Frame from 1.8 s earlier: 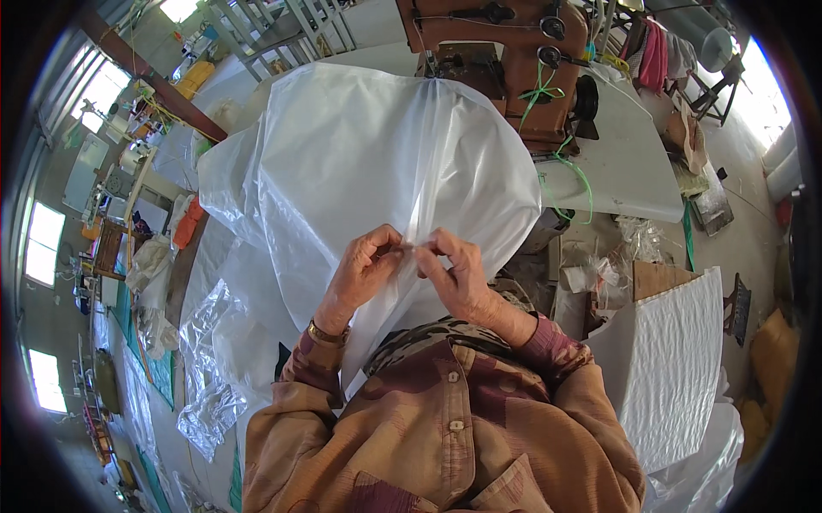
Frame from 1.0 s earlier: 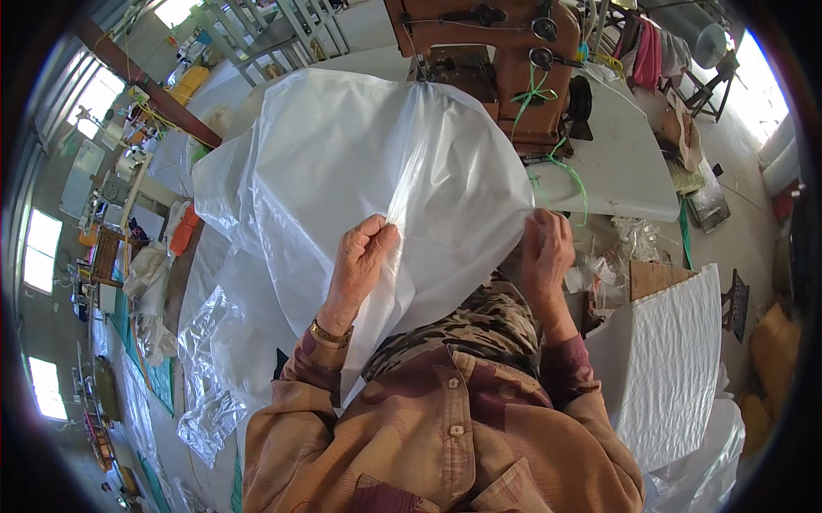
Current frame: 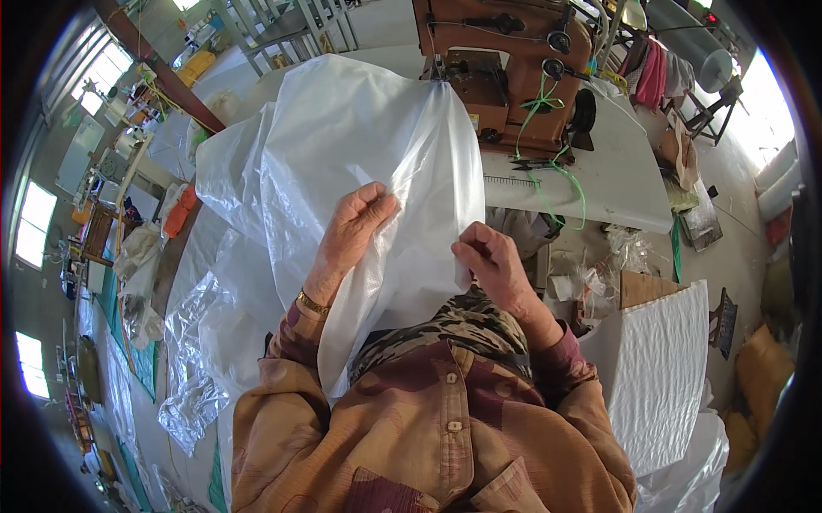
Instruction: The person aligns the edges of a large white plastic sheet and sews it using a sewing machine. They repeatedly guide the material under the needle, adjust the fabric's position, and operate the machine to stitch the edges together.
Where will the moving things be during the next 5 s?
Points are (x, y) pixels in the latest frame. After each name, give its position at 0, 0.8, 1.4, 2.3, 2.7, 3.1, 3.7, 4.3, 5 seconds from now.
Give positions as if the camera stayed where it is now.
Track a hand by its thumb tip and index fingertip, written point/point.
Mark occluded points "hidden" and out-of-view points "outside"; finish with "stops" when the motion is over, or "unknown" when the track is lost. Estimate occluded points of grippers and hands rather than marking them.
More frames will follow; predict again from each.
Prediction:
large white plastic sheet: (349, 186) (338, 189) (344, 184) (307, 182) (300, 175) (311, 176) (307, 178) stops
left hand: (392, 195)/(392, 213) (410, 210)/(404, 216) (392, 205)/(379, 212) (359, 233)/(363, 225) (367, 227)/(373, 215) (380, 238)/(383, 225) (392, 239)/(388, 227) (381, 229)/(378, 219) (380, 228)/(377, 220)
right hand: (455, 247)/(461, 250) (407, 255)/(410, 259) (457, 202)/(463, 185) (345, 263)/(343, 252) (377, 271)/(376, 262) (386, 243)/(380, 237) (450, 116)/(439, 108) (457, 123)/(444, 116) (451, 133)/(435, 120)

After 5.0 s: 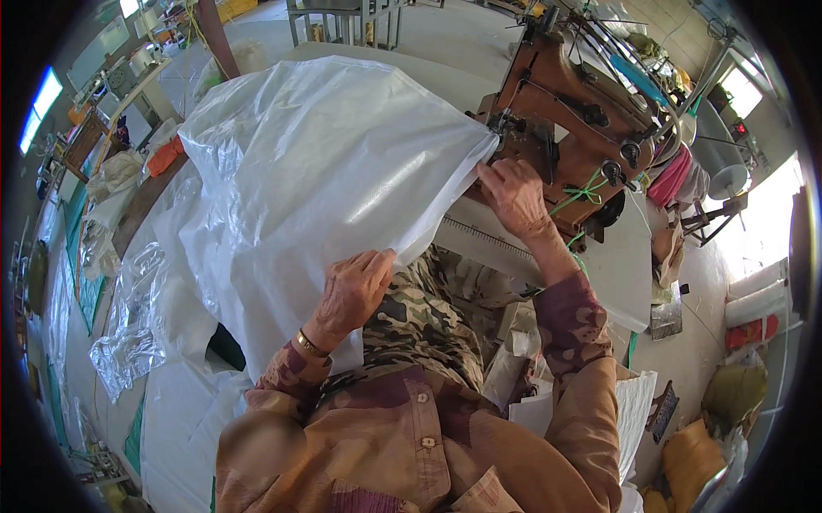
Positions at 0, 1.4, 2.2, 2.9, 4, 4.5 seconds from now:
left hand: (389, 265)/(391, 259) (401, 244)/(404, 235) (418, 286)/(435, 237) (434, 262)/(436, 248) (436, 266)/(437, 255) (434, 255)/(432, 247)
right hand: (485, 187)/(476, 170) (499, 161)/(496, 153) (502, 155)/(493, 144) (490, 148)/(496, 137) (501, 161)/(495, 144) (501, 170)/(485, 153)

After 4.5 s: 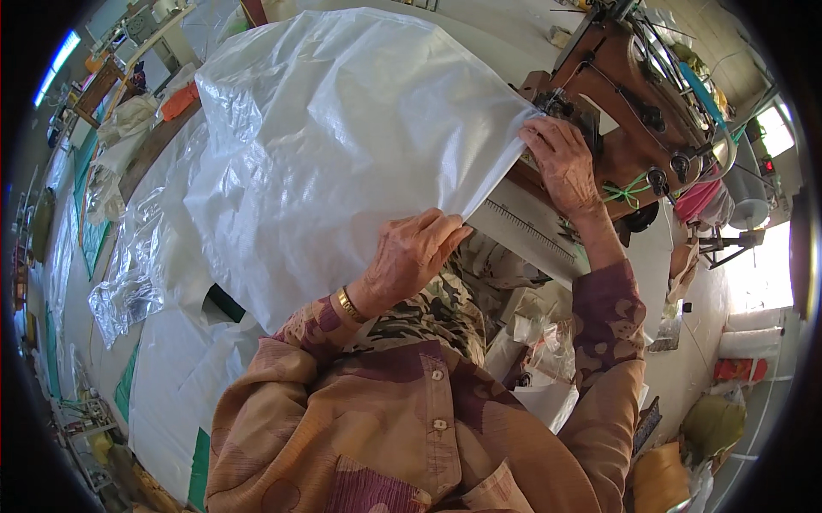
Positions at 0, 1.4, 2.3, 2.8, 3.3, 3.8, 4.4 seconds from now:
left hand: (459, 232)/(459, 223) (466, 239)/(482, 215) (464, 237)/(476, 217) (456, 235)/(464, 215) (455, 228)/(463, 210) (468, 224)/(471, 208) (463, 229)/(471, 211)
right hand: (540, 151)/(526, 130) (534, 139)/(529, 134) (526, 141)/(546, 125) (518, 140)/(534, 122) (517, 148)/(540, 122) (534, 130)/(555, 94) (561, 105)/(577, 86)

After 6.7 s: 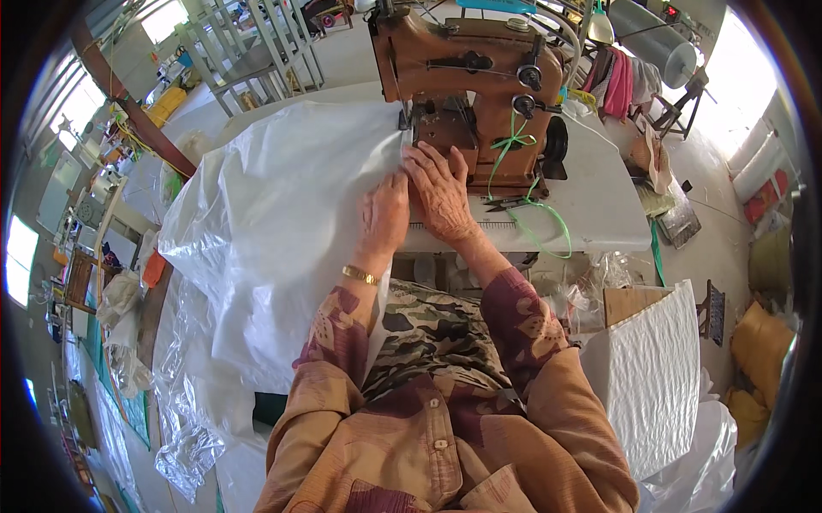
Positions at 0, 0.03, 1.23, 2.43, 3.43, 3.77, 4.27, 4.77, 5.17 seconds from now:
large white plastic sheet: (285, 228) (286, 228) (296, 234) (303, 225) (314, 258) (316, 263) (307, 271) (308, 287) (309, 291)
left hand: (399, 190)/(400, 176) (399, 186)/(399, 173) (323, 203)/(319, 184) (321, 200)/(319, 186) (349, 322)/(348, 286) (302, 308)/(299, 304) (291, 300)/(287, 299) (327, 320)/(320, 316) (324, 316)/(322, 318)
right hand: (412, 188)/(406, 160) (411, 187)/(406, 159) (338, 351)/(337, 348) (364, 318)/(363, 309) (372, 309)/(370, 310) (403, 319)/(401, 317) (387, 287)/(384, 277) (407, 298)/(408, 297) (386, 330)/(380, 335)

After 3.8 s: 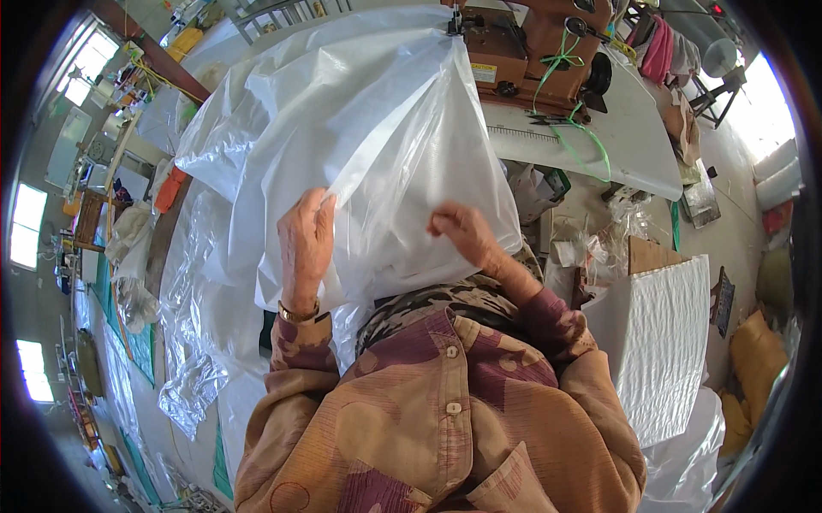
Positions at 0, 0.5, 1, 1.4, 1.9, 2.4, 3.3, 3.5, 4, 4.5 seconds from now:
large white plastic sheet: (349, 154) (341, 156) (340, 175) (342, 175) (343, 170) (347, 177) (346, 175) (348, 176) (340, 173) (320, 169)
left hand: (331, 198)/(327, 195) (321, 186)/(315, 186) (357, 211)/(349, 208) (356, 204)/(352, 208) (401, 230)/(394, 226) (355, 216)/(350, 210) (388, 229)/(383, 234) (395, 227)/(391, 238) (387, 226)/(376, 232) (410, 233)/(405, 229)
right hand: (435, 223)/(433, 222) (421, 187)/(418, 177) (448, 190)/(445, 195) (424, 221)/(415, 228) (389, 242)/(383, 210) (433, 244)/(425, 246) (380, 288)/(386, 274) (386, 292)/(390, 280) (498, 219)/(508, 221) (407, 287)/(424, 287)

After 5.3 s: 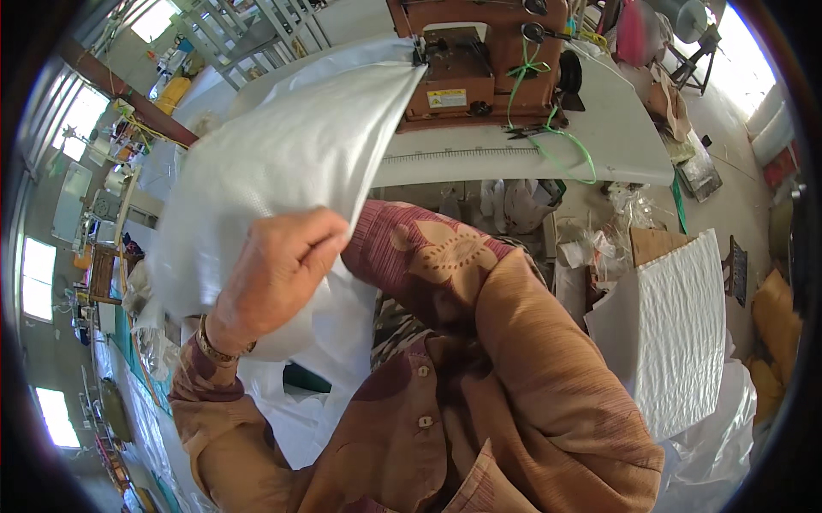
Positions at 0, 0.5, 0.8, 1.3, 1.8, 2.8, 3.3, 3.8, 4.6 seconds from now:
large white plastic sheet: (283, 167) (310, 209) (320, 218) (310, 215) (304, 215) (309, 175) (295, 177) (307, 183) (315, 191)
left hand: (343, 243)/(335, 238) (392, 262)/(392, 259) (408, 267)/(410, 262) (403, 257)/(395, 244) (381, 256)/(378, 245) (425, 208)/(424, 206) (428, 118)/(425, 108) (336, 162)/(336, 152) (322, 148)/(330, 140)
right hand: (335, 274)/(329, 255) (430, 233)/(431, 227) (409, 203)/(406, 199) (419, 213)/(410, 204) (424, 143)/(418, 140) (430, 121)/(427, 102) (435, 111)/(420, 92) (440, 110)/(422, 87) (402, 225)/(402, 229)

